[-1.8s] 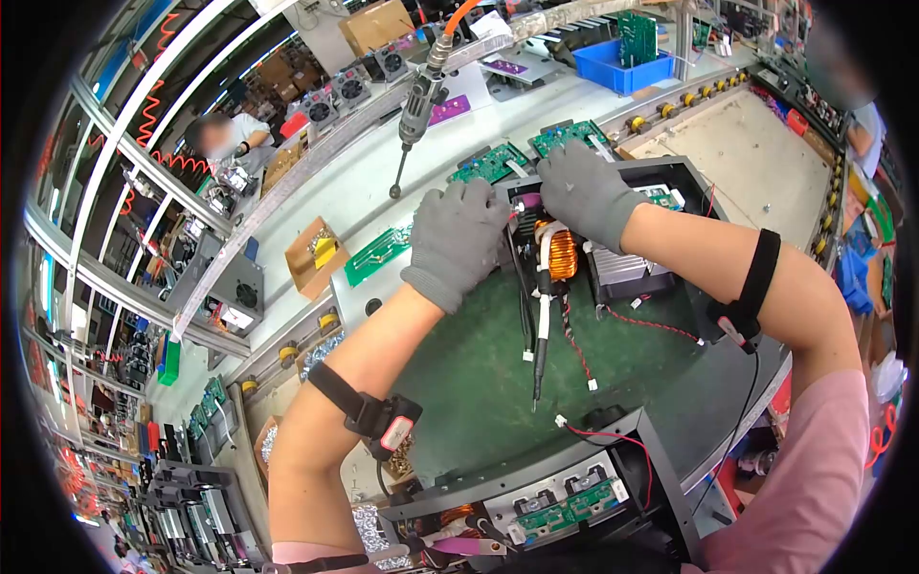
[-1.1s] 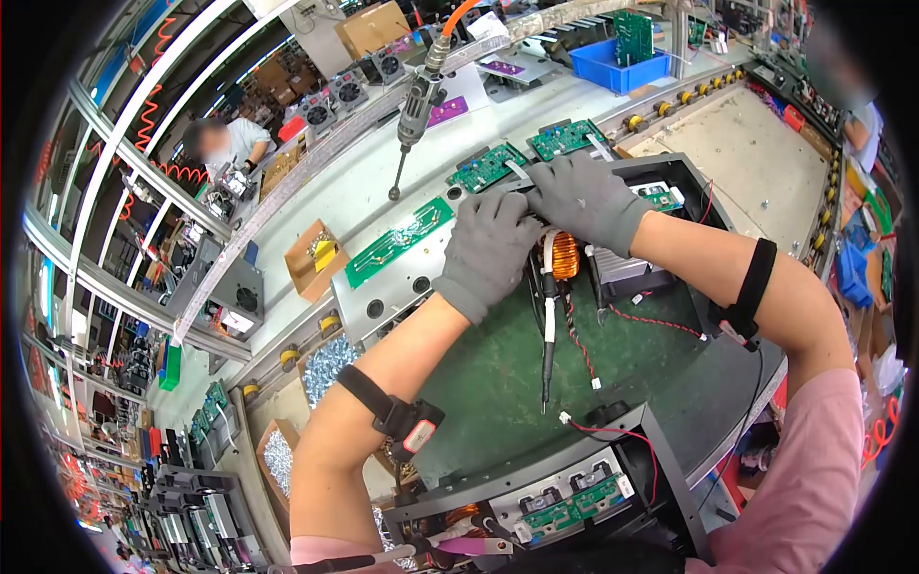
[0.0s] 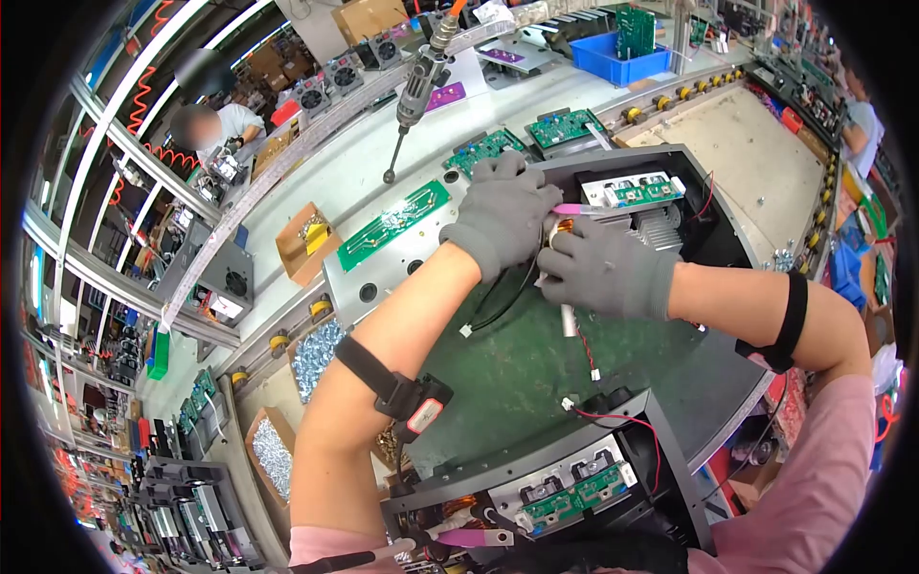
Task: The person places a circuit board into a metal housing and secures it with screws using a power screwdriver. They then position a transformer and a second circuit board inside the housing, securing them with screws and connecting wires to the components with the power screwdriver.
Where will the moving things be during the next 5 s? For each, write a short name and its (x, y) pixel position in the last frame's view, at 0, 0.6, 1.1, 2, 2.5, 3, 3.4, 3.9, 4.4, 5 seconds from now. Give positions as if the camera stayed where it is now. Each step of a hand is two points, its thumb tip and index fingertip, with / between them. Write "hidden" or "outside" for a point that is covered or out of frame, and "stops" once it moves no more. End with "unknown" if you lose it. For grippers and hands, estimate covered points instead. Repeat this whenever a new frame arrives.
red pneumatic power screwdriver: hidden hidden hidden hidden hidden (869, 405) outside outside outside outside
long black and white cable with ring terminal: (569, 316) (624, 163) (564, 173) (557, 193) stops
left hand: (547, 218)/(553, 198) (548, 197)/(545, 187) (531, 245)/(540, 195) (312, 378)/(310, 361) (278, 375)/(276, 358) (225, 414)/(253, 400) outside outside/(522, 569) (477, 565)/(462, 546) (472, 537)/(457, 533)
right hand: (579, 291)/(556, 286) (601, 166)/(602, 169) (582, 143)/(563, 98) (807, 377)/(813, 363) (816, 397)/(840, 382) unknown

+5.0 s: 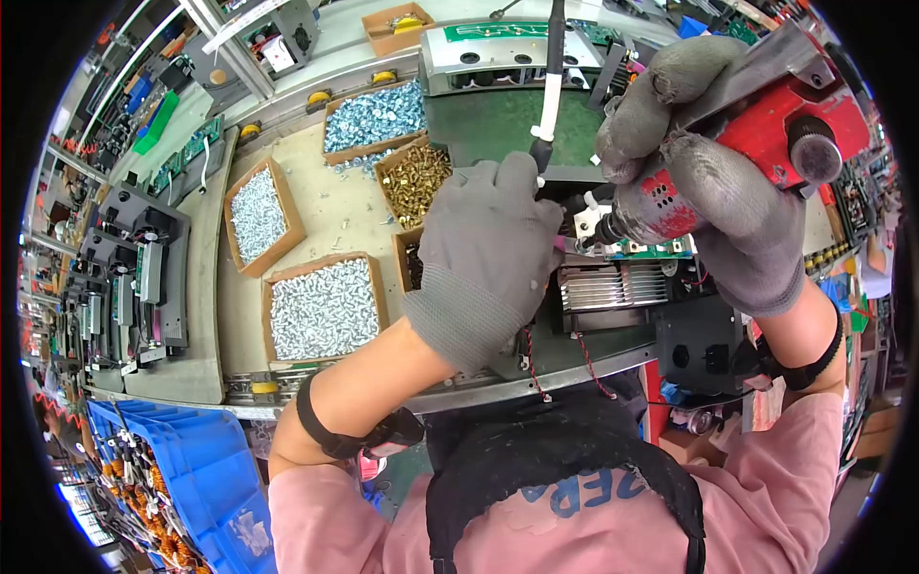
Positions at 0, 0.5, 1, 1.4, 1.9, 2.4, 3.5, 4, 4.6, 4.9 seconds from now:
red pneumatic power screwdriver: (718, 165) (722, 153) (737, 137) (753, 136) (863, 123) (823, 106) (784, 67) (753, 60) (767, 52) (782, 76)
left hand: (545, 252)/(541, 230) (557, 247)/(531, 160) (614, 226)/(584, 155) (629, 221)/(600, 161) (700, 16)/(691, 29) (745, 81)/(739, 102) (704, 94)/(704, 85) (707, 93)/(704, 79) outside (405, 166)/(408, 163)
right hand: (696, 173)/(653, 68) (709, 156)/(670, 111) (734, 140)/(706, 108) (742, 130)/(716, 117) unknown

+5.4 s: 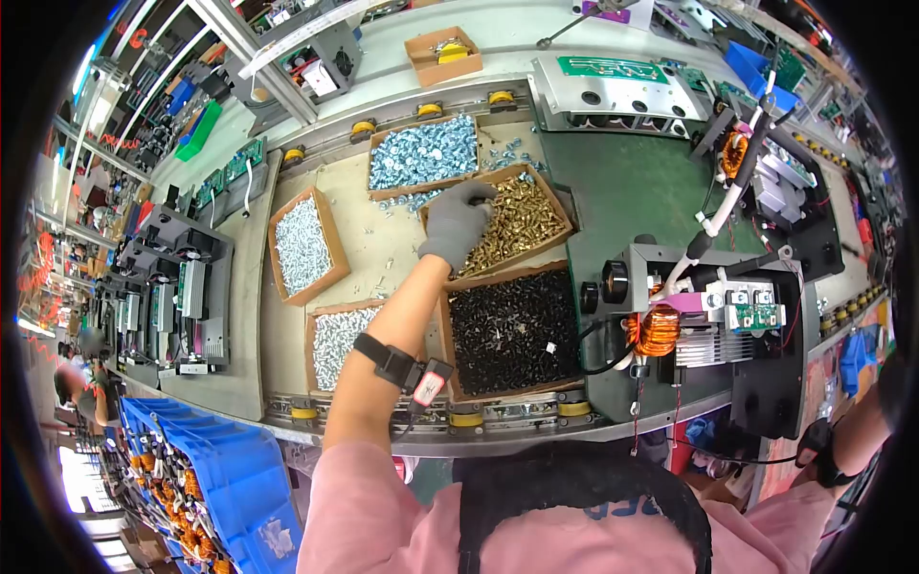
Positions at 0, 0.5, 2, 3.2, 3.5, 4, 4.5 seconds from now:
red pneumatic power screwdriver: (867, 235) (853, 437) (818, 382) (847, 464) hidden (860, 245) (858, 252)
long black and white cable with ring terminal: (735, 189) (735, 189) (735, 189) (735, 189) (735, 189) (735, 189) (751, 273)
short black cable with ring terminal: (750, 264) (750, 264) (750, 264) (750, 264) (750, 264) (773, 265) (772, 294)
left hand: (486, 207)/(492, 199) (491, 201)/(494, 182) (493, 194)/(496, 199) (771, 285)/(730, 333) (671, 161)/(660, 163) (769, 291)/(746, 269) (749, 312)/(748, 284)

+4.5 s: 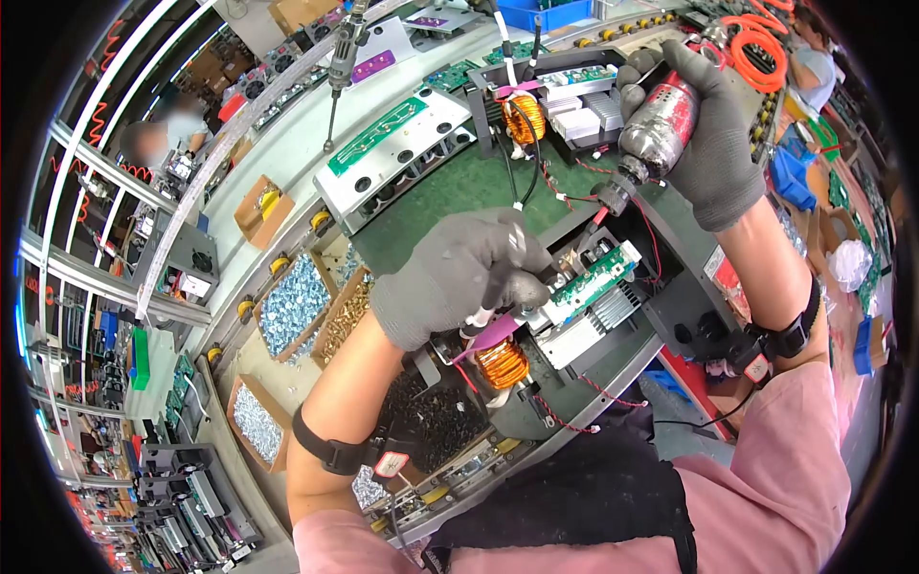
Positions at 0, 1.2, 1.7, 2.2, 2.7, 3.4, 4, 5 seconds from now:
red pneumatic power screwdriver: (666, 115) (678, 295) (601, 258) (660, 114) (698, 113) (778, 92) hidden (748, 139)
long black and white cable with ring terminal: (495, 287) (574, 312) (533, 278) (478, 286) (478, 286) (478, 286) (478, 286) (452, 289)
short black cable with ring terminal: (553, 276) hidden (553, 297) (538, 286) stops
left hand: (544, 308)/(535, 275) (542, 275)/(500, 255) (519, 264)/(498, 244) (501, 167)/(524, 152) (520, 183)/(542, 151) (495, 145)/(524, 166) (424, 155)/(479, 188) (461, 193)/(464, 259)
right hand: (674, 45)/(643, 59) (710, 293)/(673, 184) (582, 258)/(545, 161) (679, 11)/outside (688, 27)/outside unknown

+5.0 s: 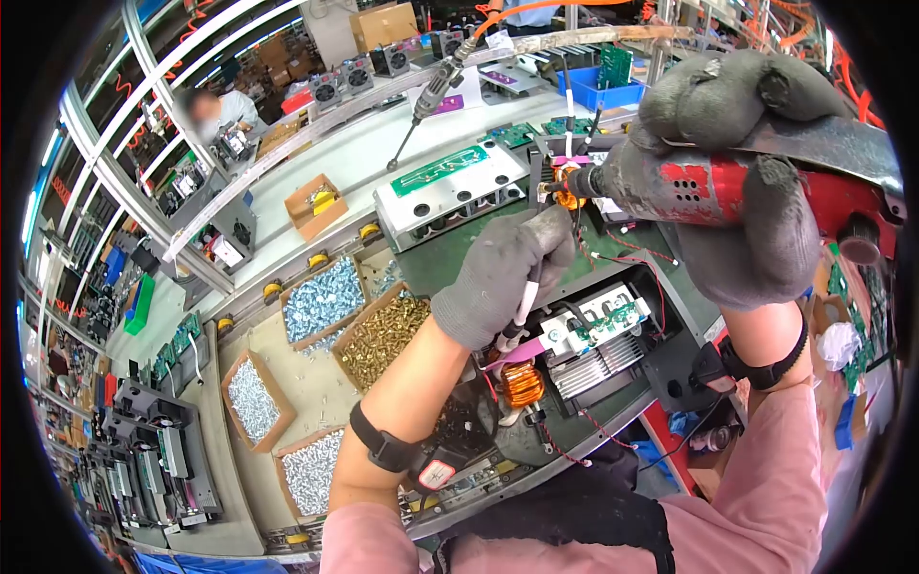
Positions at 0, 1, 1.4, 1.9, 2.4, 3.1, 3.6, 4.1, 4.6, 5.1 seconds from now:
red pneumatic power screwdriver: (718, 189) (695, 206) (687, 223) (666, 234) (664, 238) (659, 244) (613, 257) (616, 260) (620, 234) (745, 131)
long black and white cable with ring terminal: (531, 287) hidden hidden hidden (489, 346) (546, 313) (549, 310) (551, 307) (517, 323) hidden
left hand: (558, 218)/(546, 266) (588, 307)/(572, 296) (582, 302)/(566, 283) (568, 288)/(553, 290) (522, 319)/(500, 314) (508, 319)/(503, 309) (516, 323)/(504, 315) (515, 323)/(502, 313) (507, 279)/(510, 273) (582, 134)/(587, 148)
right hand: (749, 146)/(712, 66) (696, 168)/(672, 161) (683, 189)/(656, 174) (662, 219)/(638, 210) (643, 220)/(621, 213) (642, 204)/(611, 196) (584, 241)/(576, 208) (601, 256)/(595, 207) (616, 206)/(612, 163) (773, 108)/(755, 71)

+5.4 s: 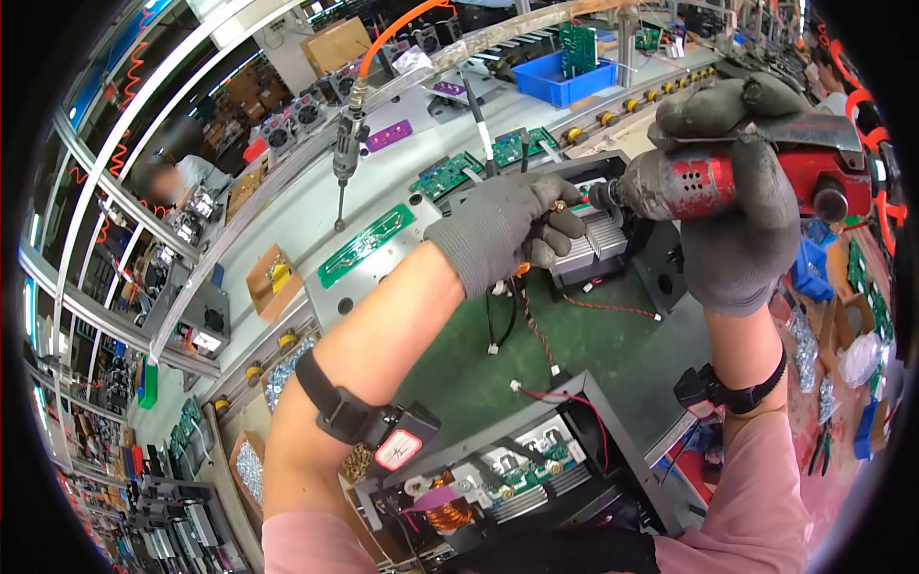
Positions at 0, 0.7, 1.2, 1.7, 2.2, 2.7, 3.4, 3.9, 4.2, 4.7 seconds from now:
red pneumatic power screwdriver: (711, 179) (643, 194) (658, 194) (710, 201) (738, 219) (648, 114) (639, 120) (635, 151) (647, 153) (642, 174)
black metal housing with coil and heatsink: (592, 241) (592, 241) (592, 241) (573, 242) (573, 286) (555, 295) stops
long black and white cable with ring terminal: (481, 129) (481, 129) (481, 129) (481, 129) (481, 129) (481, 129) (481, 129) (575, 219) (585, 235) (597, 238)
short black cable with ring terminal: (524, 151) (524, 151) (524, 151) (524, 151) (524, 151) (526, 234) (544, 222) (584, 262) (587, 251) hidden
left hand: (556, 184)/(570, 203) (538, 199)/(552, 214) (545, 214)/(560, 223) (469, 166)/(469, 164) (464, 278)/(452, 225) (501, 240)/(514, 236) (527, 250)/(534, 249) (533, 243)/(527, 226) (540, 238)/(516, 225) (539, 237)/(521, 226)
right hand: (729, 154)/(725, 77) (677, 188)/(672, 110) (709, 171)/(692, 113) (778, 186)/(752, 132) (818, 197)/(785, 133) (670, 57)/(651, 65) (653, 63)/(639, 70) (624, 90)/(614, 90) (635, 102)/(626, 106) (649, 127)/(614, 119)

